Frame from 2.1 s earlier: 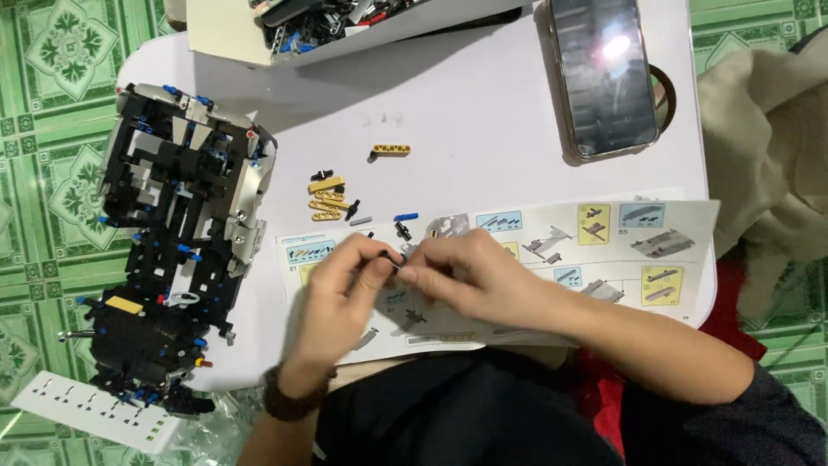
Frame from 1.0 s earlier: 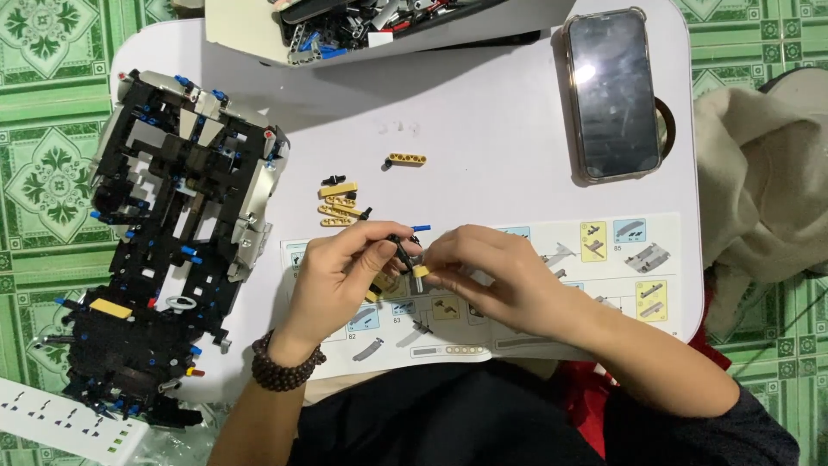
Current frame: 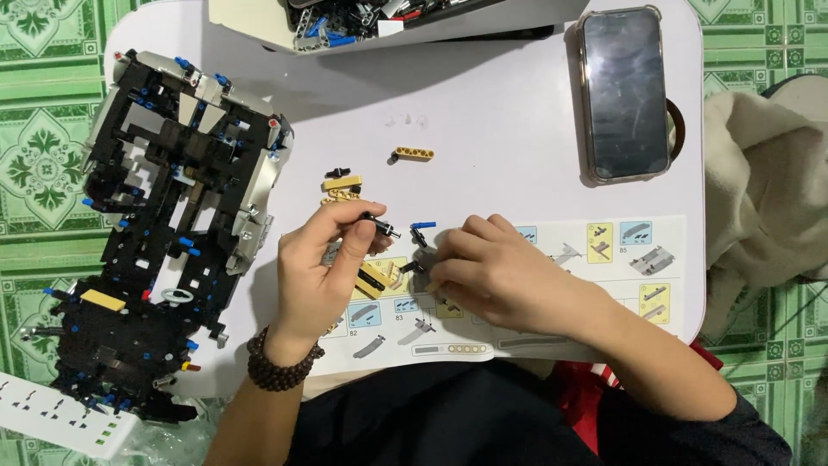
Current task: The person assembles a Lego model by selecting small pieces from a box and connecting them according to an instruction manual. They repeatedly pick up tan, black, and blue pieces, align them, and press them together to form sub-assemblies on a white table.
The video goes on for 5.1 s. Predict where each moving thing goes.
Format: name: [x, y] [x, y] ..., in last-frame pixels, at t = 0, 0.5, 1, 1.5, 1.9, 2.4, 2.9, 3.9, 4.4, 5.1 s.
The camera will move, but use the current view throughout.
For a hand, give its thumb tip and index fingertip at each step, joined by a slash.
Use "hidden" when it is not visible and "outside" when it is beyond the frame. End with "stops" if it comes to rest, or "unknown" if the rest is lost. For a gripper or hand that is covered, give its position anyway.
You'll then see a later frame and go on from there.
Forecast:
black Lego connector with grey axle: [380, 225] [375, 217] [387, 219] [414, 253] [416, 259] [416, 258] [415, 248] [399, 233] [406, 237] [423, 252]
small black Lego pin connector: [418, 237] [418, 237] [421, 239] [429, 241] [430, 252] [430, 252] [427, 255] [411, 243] [416, 246] hidden
thick tan Lego beam: [437, 276] [438, 283] [438, 283] [438, 283] hidden hidden hidden [433, 287] [446, 241] [450, 245]
left hand: [365, 222]/[380, 213] [356, 220]/[371, 208] [379, 232]/[385, 214] [413, 256]/[412, 245] [418, 254]/[427, 250] [412, 252]/[421, 251] [415, 247]/[429, 232] [407, 249]/[411, 206] [412, 250]/[417, 212] [427, 268]/[439, 226]
right hand: [441, 287]/[438, 283] [439, 240]/[439, 236] [425, 248]/[420, 239] [437, 251]/[437, 219] [430, 269]/[430, 244] [432, 270]/[431, 247] [434, 262]/[430, 249] [445, 285]/[440, 281] [446, 261]/[437, 223] [443, 264]/[445, 246]

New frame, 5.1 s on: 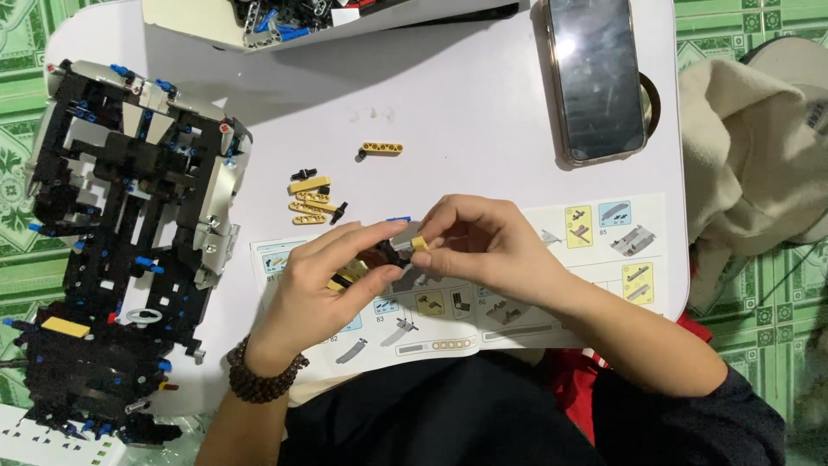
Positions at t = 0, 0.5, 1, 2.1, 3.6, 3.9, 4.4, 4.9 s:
thick tan Lego beam: [419, 243] [416, 243] [414, 242] [407, 240] [410, 228] [410, 233] [412, 235] [408, 254]
left hand: [396, 269]/[405, 225] [399, 275]/[409, 228] [399, 273]/[412, 227] [396, 268]/[411, 223] [410, 265]/[406, 216] [405, 257]/[397, 219] [391, 255]/[396, 242] [397, 265]/[407, 263]
right hand: [414, 262]/[415, 244] [411, 265]/[417, 247] [410, 258]/[412, 245] [407, 256]/[413, 246] [408, 238]/[409, 230] [412, 245]/[409, 232] [414, 246]/[411, 234] [399, 264]/[398, 258]

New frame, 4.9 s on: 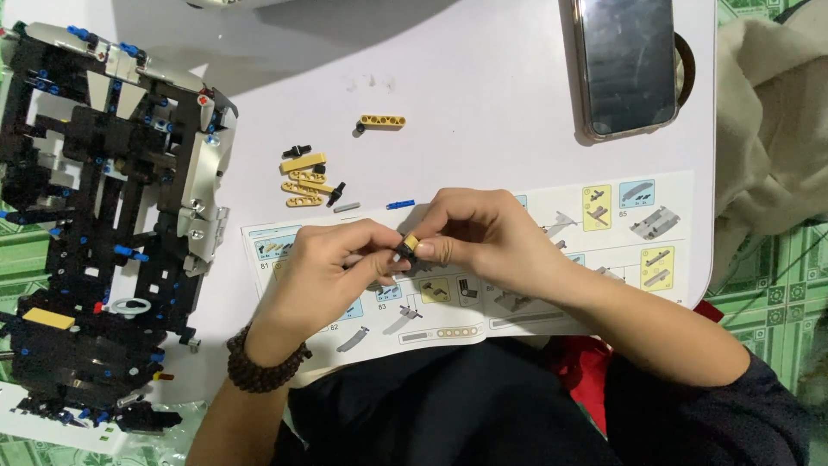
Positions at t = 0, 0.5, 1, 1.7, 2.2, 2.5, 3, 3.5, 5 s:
black Lego connector with grey axle: [404, 251] [403, 247] [399, 236] [405, 236] [424, 209] [424, 212] [431, 183] [433, 174] [423, 209]
thick tan Lego beam: [410, 242] [407, 236] [409, 231] [415, 232] [436, 196] [437, 204] [443, 174] [444, 166] [436, 207]
tan and black Lego beam assembly with blue pin: hidden hidden hidden hidden [352, 282] [352, 282] [357, 282] [361, 282] [381, 212]
left hand: [398, 253]/[409, 250] [398, 246]/[404, 252] [396, 244]/[404, 250] [404, 259]/[393, 268] [321, 219]/[341, 207] [416, 392]/[444, 385] [427, 355]/[453, 346] [357, 279]/[345, 268] [379, 226]/[387, 170]
right hand: [400, 253]/[399, 246] [403, 248]/[401, 243] [415, 252]/[403, 235] [415, 249]/[425, 255] [434, 207]/[432, 208] [432, 221]/[425, 202] [436, 199]/[428, 176] [442, 183]/[428, 157] [433, 227]/[415, 197]

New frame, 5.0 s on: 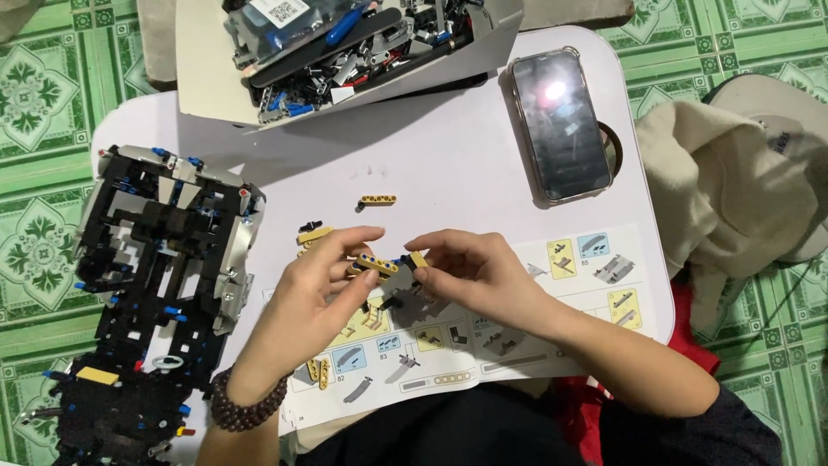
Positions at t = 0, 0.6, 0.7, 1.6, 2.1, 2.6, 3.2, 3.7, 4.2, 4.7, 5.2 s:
black Lego connector with grey axle: [409, 263] [407, 266] [407, 266] [407, 271] [406, 274] [414, 278] [420, 280] [420, 265] [425, 252] hidden hidden
thick tan Lego beam: [419, 260] [417, 267] [416, 266] [415, 261] [415, 271] [424, 280] [430, 279] [432, 255] hidden hidden hidden
tan and black Lego beam assembly with blue pin: [375, 265] [392, 254] [392, 253] [403, 249] [413, 248] [421, 247] [421, 248] [436, 235] [438, 237] [422, 234] [412, 248]
thin tan Lego liftarm: [323, 374] [323, 374] [323, 374] [323, 374] [321, 373] hidden hidden [399, 277] [402, 245] [411, 253] [412, 252]
left hand: [374, 277]/[380, 234] [384, 264]/[389, 237] [384, 263]/[390, 237] [345, 245]/[362, 217] [332, 373]/[299, 357] [341, 364]/[338, 342] [341, 327]/[346, 310] [390, 269]/[398, 253] [404, 256]/[404, 236] [411, 255]/[410, 238] [414, 260]/[410, 245]
right hand: [417, 276]/[402, 254] [417, 285]/[404, 262] [416, 283]/[404, 260] [414, 273]/[397, 247] [414, 283]/[409, 272] [438, 232]/[453, 263] [428, 252]/[412, 247] [434, 268]/[424, 222] [436, 252]/[439, 210] [426, 257]/[432, 216] [418, 260]/[429, 226]

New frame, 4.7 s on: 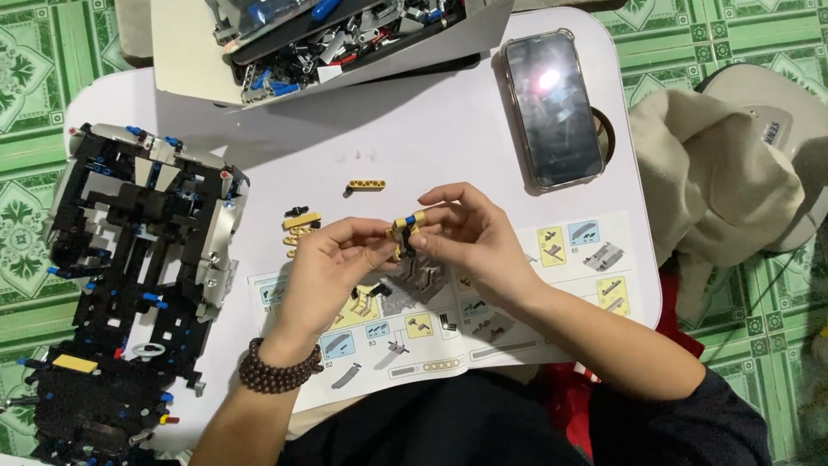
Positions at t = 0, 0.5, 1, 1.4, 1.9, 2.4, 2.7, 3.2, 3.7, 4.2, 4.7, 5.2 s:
black Lego connector with grey axle: hidden hidden hidden hidden [403, 255] [401, 244] [399, 241] [400, 244] [393, 237] [396, 250] [405, 258] [390, 242]
tan and black Lego beam assembly with blue pin: [410, 221] [399, 235] [410, 229] [415, 213] [418, 234] [419, 226] [417, 225] [414, 232] [422, 225] [429, 254] [439, 264] [417, 239]
left hand: [399, 242]/[398, 225] [402, 248]/[398, 232] [405, 247]/[394, 237] [317, 260]/[323, 245] [335, 305]/[327, 305] [387, 226]/[394, 231] [384, 225]/[390, 229] [381, 239]/[394, 233] [393, 246]/[388, 206] [395, 255]/[400, 221] [416, 265]/[402, 233] [402, 254]/[389, 221]
right hand: [415, 244]/[421, 203] [406, 248]/[418, 213] [402, 248]/[415, 222] [414, 242]/[407, 202] [415, 253]/[401, 232] [410, 244]/[403, 222] [407, 244]/[404, 221] [401, 242]/[403, 220] [406, 249]/[404, 203] [418, 251]/[401, 228] [418, 261]/[407, 238] [419, 250]/[399, 209]

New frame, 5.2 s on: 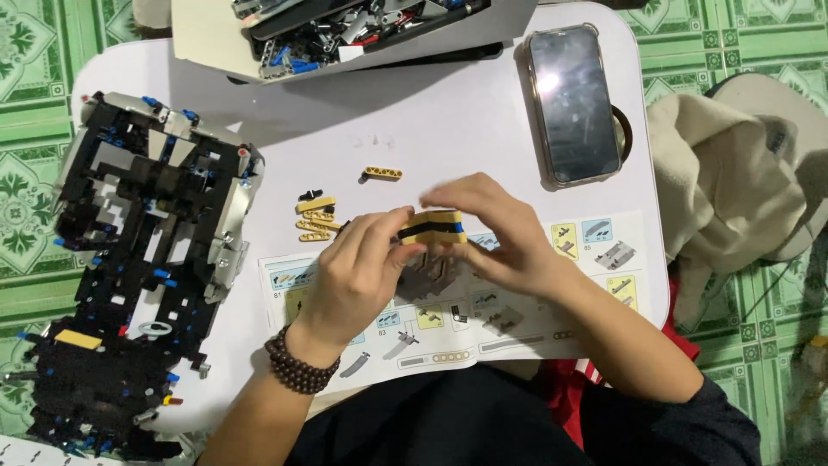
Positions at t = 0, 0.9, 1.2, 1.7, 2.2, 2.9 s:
tan and black Lego beam assembly with blue pin: [442, 228] [147, 300] [132, 295] [182, 301] [190, 302] [191, 305]
left hand: [425, 243]/[413, 209] [183, 321]/[161, 339] [158, 313]/[101, 261] [194, 311]/[181, 295] [188, 320]/[184, 289] [183, 322]/[185, 283]
right hand: [443, 240]/[428, 197] [413, 284]/[403, 269] [418, 284]/[406, 277] [413, 289]/[403, 284] [413, 286]/[402, 285] [398, 301]/[389, 289]

